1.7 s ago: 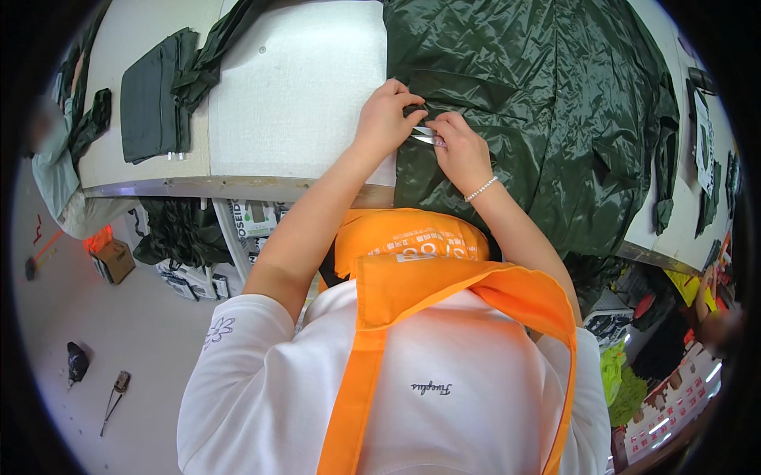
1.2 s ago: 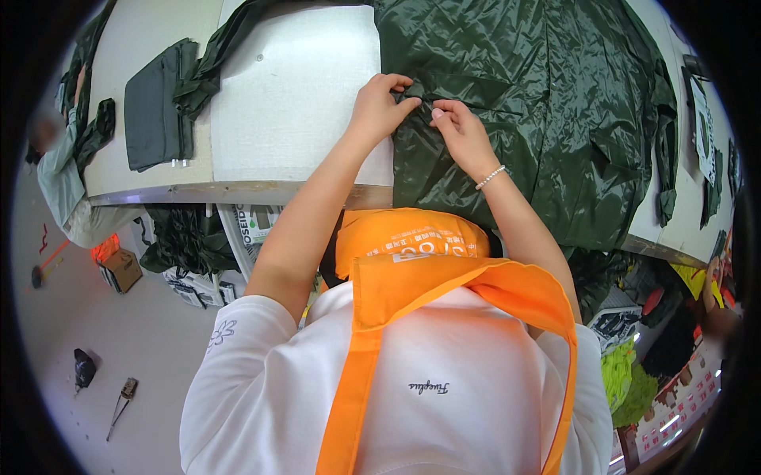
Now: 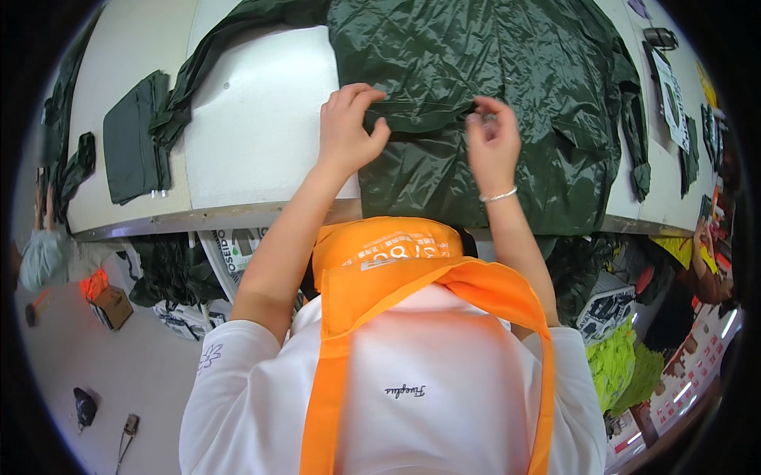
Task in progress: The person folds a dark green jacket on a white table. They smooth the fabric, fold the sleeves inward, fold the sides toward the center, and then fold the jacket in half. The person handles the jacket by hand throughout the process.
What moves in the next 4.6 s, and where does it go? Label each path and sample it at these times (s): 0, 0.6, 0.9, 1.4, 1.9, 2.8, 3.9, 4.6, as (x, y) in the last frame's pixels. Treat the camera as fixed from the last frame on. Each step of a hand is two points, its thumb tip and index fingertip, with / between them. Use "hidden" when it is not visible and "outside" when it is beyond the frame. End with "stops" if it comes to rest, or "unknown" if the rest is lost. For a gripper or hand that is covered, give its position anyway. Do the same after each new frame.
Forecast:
dark green jacket: (482, 83) (486, 88) (483, 86) (485, 82) (484, 85) (492, 80) (451, 57) (432, 71)
small thread snips: (487, 120) (472, 123) (496, 123) (504, 118) (500, 137) (478, 89) (475, 113) (331, 171)
left hand: (387, 119)/(384, 95) (451, 115)/(457, 108) (453, 132)/(457, 121) (478, 122)/(475, 116) (474, 113)/(467, 110) (327, 257)/(313, 266) (176, 133)/(157, 125) (247, 180)/(221, 147)
right hand: (469, 117)/(476, 106) (464, 125)/(471, 121) (480, 117)/(482, 120) (489, 108)/(490, 113) (492, 136)/(499, 132) (472, 97)/(474, 75) (484, 98)/(472, 103) (309, 177)/(313, 177)

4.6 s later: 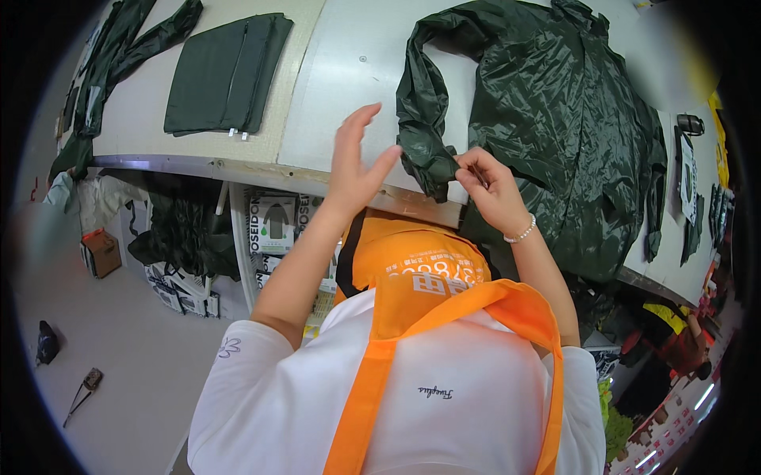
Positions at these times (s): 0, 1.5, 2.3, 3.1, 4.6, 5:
dark green jacket: (565, 131) (577, 153) (576, 140) stops
small thread snips: (479, 176) (507, 188) (517, 179) (508, 157) (544, 158) (577, 159)
left hand: (397, 155)/(386, 114) (472, 169)/(469, 163) (470, 168)/(464, 159) (480, 159)/(471, 151) (501, 132)/(488, 112) (483, 115)/(468, 105)
right hand: (456, 174)/(460, 175) (498, 183)/(500, 174) (509, 177)/(515, 169) (507, 163)/(514, 155) (521, 147)/(525, 137) (561, 143)/(555, 147)

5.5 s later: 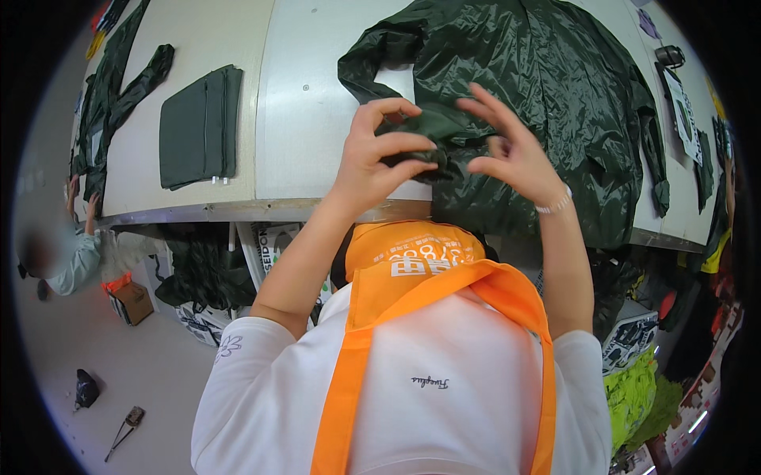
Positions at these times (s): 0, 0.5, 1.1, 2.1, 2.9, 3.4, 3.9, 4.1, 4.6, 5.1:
dark green jacket: (528, 97) (530, 98) (529, 100) (530, 108) (528, 112) (524, 111) stops
small thread snips: (501, 147) (484, 144) (466, 141) (491, 202) (441, 193) (432, 192) (429, 194) (427, 189) (422, 194) (418, 194)
left hand: (424, 163)/(424, 146) (403, 177)/(398, 140) (415, 176)/(409, 160) (376, 191)/(373, 179) (384, 198)/(377, 197) (371, 194)/(361, 198) (377, 197)/(366, 202) (376, 198)/(367, 204) (378, 206)/(367, 212) (380, 211)/(371, 212)
right hand: (470, 170)/(467, 110) (453, 127)/(452, 115) (449, 133)/(462, 132) (478, 191)/(485, 195) (427, 192)/(424, 182) (427, 201)/(431, 187) (412, 199)/(416, 186) stops

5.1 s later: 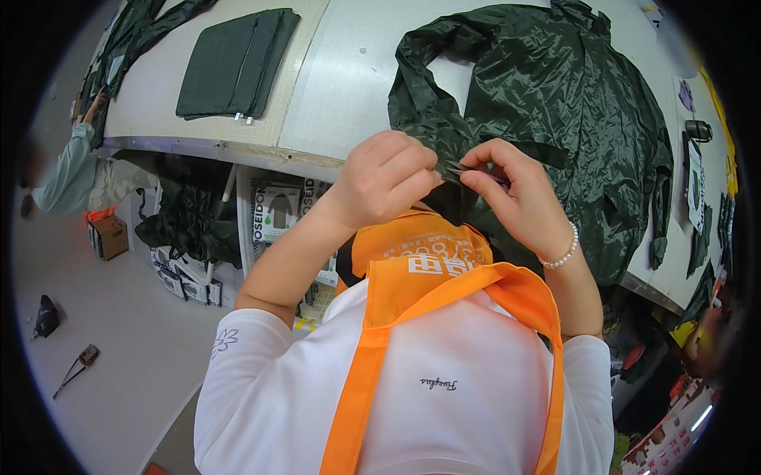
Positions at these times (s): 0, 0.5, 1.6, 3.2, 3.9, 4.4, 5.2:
dark green jacket: (565, 131) (564, 131) (563, 136) (586, 151) (570, 150) (561, 141) (560, 134)
small thread snips: (473, 173) (479, 173) (471, 186) hidden hidden (639, 189) hidden
left hand: (431, 180)/(427, 178) (430, 181)/(427, 173) (429, 177)/(419, 178) (452, 178)/(459, 163) (563, 253)/(575, 227) (589, 181)/(584, 169) (593, 170)/(586, 171)
right hand: (465, 180)/(471, 168) (450, 174)/(452, 160) (456, 187)/(463, 179) (605, 236)/(601, 229) (632, 195)/(630, 194) (632, 187)/(632, 188) (598, 191)/(601, 187)

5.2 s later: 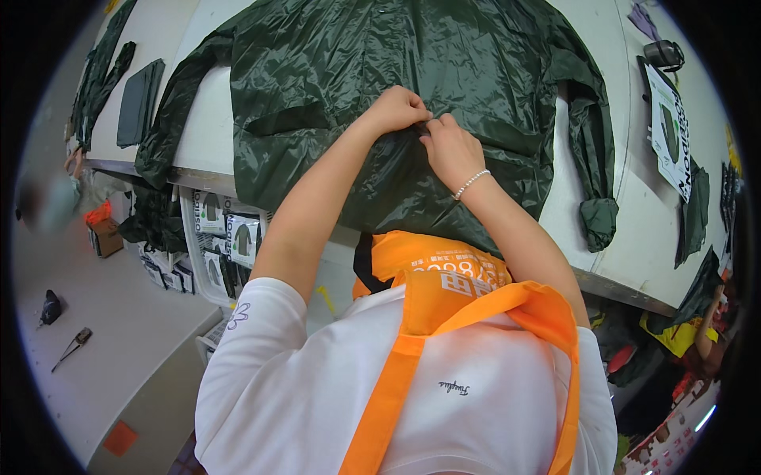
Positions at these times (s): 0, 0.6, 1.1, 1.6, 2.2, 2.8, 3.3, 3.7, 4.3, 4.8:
dark green jacket: (392, 85) (395, 91) (403, 95) (399, 94) (396, 92) (395, 90) (397, 90) (397, 90) (397, 90) (418, 95)
small thread snips: hidden hidden (541, 187) (529, 184) (524, 169) (523, 170) (552, 183) (524, 168) (596, 263) hidden
left hand: (428, 115)/(421, 119) (429, 117)/(425, 106) (506, 174)/(507, 162) (511, 163)/(509, 157) (509, 154)/(506, 151) (514, 154)/(512, 151) (371, 230)/(352, 235) (417, 181)/(393, 130) (429, 160)/(439, 134) (548, 187)/(544, 184)
right hand: (426, 139)/(434, 133) (507, 144)/(506, 139) (549, 173)/(541, 166) (524, 189)/(531, 181) (524, 176)/(526, 169) (523, 176)/(525, 168) (539, 177)/(553, 161) (513, 168)/(519, 156) (589, 247)/(599, 245) (564, 243)/(568, 227)

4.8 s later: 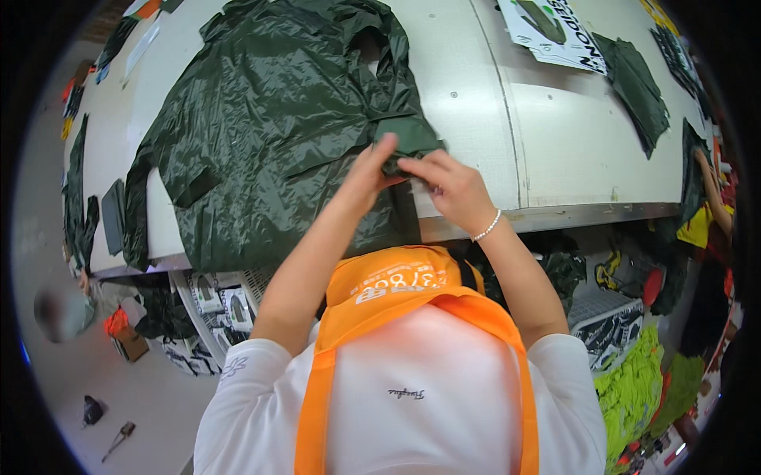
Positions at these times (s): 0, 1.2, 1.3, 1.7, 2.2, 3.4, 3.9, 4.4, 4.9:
dark green jacket: (285, 131) (279, 125) (277, 125) (279, 123) (280, 122) (279, 121) stops
small thread snips: hidden (468, 118) (472, 109) (465, 127) (470, 127) (475, 136) (512, 130) (554, 126) (537, 158)
left hand: (380, 138)/(393, 139) (418, 129)/(416, 82) (420, 118)/(418, 79) (426, 111)/(424, 76) (429, 120)/(433, 97) (428, 100)/(430, 83) (377, 74)/(363, 57) (390, 86)/(377, 77) (406, 118)/(403, 109)
right hand: (430, 178)/(410, 159) (445, 128)/(439, 123) (443, 121)/(438, 113) (446, 127)/(442, 116) (451, 125)/(453, 120) (455, 153)/(449, 115) (430, 140)/(442, 139) (520, 104)/(541, 109) (512, 138)/(525, 143)

